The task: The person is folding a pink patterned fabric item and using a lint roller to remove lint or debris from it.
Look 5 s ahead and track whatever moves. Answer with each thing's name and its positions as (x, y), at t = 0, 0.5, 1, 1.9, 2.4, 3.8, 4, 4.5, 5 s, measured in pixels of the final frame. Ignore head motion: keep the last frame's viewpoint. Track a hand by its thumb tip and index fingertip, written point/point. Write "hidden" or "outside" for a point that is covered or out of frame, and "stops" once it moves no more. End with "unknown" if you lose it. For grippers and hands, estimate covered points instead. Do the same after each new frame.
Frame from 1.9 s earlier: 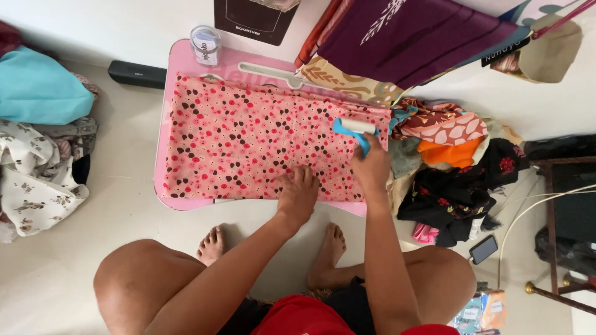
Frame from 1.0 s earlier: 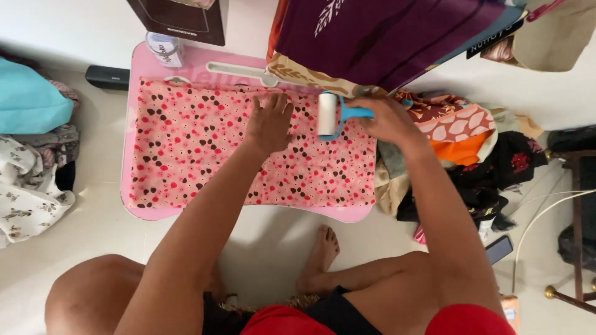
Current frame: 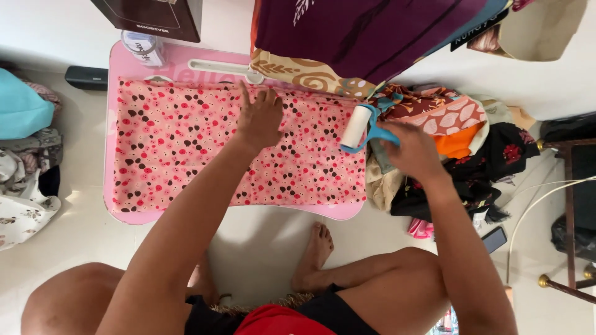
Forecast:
blue lint roller with white roll: (363, 129) (348, 150) (349, 148) (350, 145) (356, 130) (216, 82) (203, 63) (147, 79) (247, 128)
left hand: (279, 131)/(276, 99) (343, 102)/(338, 88) (353, 101)/(348, 94) (365, 94)/(359, 91) (325, 167)/(328, 143) (272, 190)/(278, 168) (272, 187)/(277, 167) (274, 186)/(276, 163) (236, 197)/(233, 184)
right hand: (385, 142)/(377, 127) (361, 167)/(357, 152) (362, 166)/(358, 153) (362, 165)/(359, 151) (372, 149)/(369, 133) (228, 103)/(227, 88) (220, 80)/(216, 63) (173, 90)/(167, 73) (273, 132)/(262, 119)

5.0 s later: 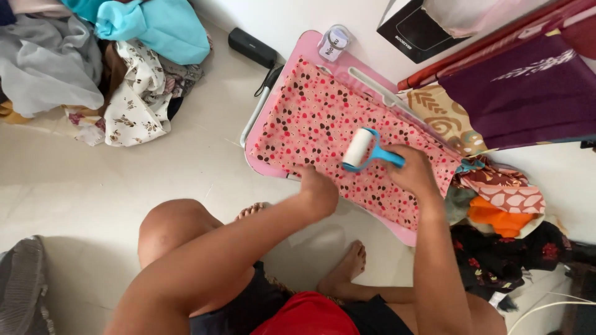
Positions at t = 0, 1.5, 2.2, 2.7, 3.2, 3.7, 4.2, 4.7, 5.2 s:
blue lint roller with white roll: (366, 151) (319, 145) (277, 141) (313, 120) (358, 159) (369, 179) (405, 210) (386, 176) (433, 206)
left hand: (325, 201)/(320, 189) (297, 103)/(285, 89) (295, 98)/(283, 85) (298, 86)/(275, 70) (329, 144)/(316, 139) (311, 165)/(296, 143) (291, 171)/(291, 132) (287, 172)/(286, 133) (283, 164)/(283, 131)
right hand: (388, 164)/(382, 149) (335, 159)/(335, 144) (297, 155)/(291, 136) (333, 134)/(329, 121) (377, 175)/(376, 160) (386, 193)/(383, 178) (421, 227)/(420, 213) (403, 189)/(401, 177) (456, 227)/(456, 212)

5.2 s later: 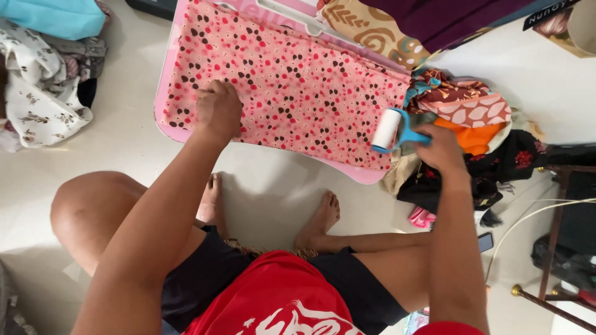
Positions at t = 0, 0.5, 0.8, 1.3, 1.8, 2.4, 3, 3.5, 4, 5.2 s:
blue lint roller with white roll: (393, 131) (291, 77) (335, 86) (369, 107) (318, 51) (403, 103) (396, 121) (395, 157) (323, 109) (247, 54)
left hand: (231, 125)/(219, 88) (248, 108)/(218, 64) (248, 109)/(218, 65) (300, 123)/(292, 119) (314, 160)/(303, 135) (313, 157)/(302, 136) (310, 159)/(301, 137) (310, 155)/(302, 134) (311, 161)/(307, 153) (321, 158)/(319, 151)
right hand: (418, 147)/(416, 132) (315, 89)/(308, 75) (356, 96)/(351, 80) (377, 129)/(380, 111) (331, 66)/(329, 50) (426, 110)/(418, 96) (417, 136)/(414, 121) (412, 174)/(411, 160) (332, 131)/(332, 114) (254, 75)/(255, 60)

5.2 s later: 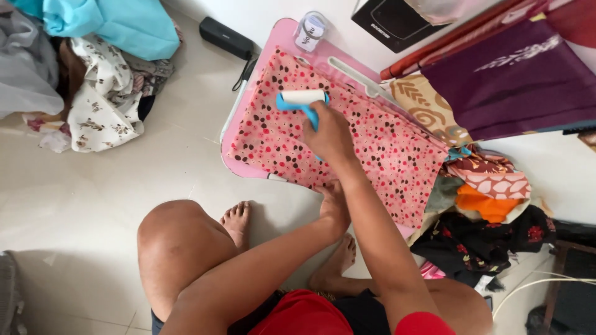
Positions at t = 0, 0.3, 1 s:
blue lint roller with white roll: (304, 102) (295, 63) (277, 85)
right hand: (306, 123)/(309, 109) (296, 85)/(300, 70) (298, 101)/(294, 88)

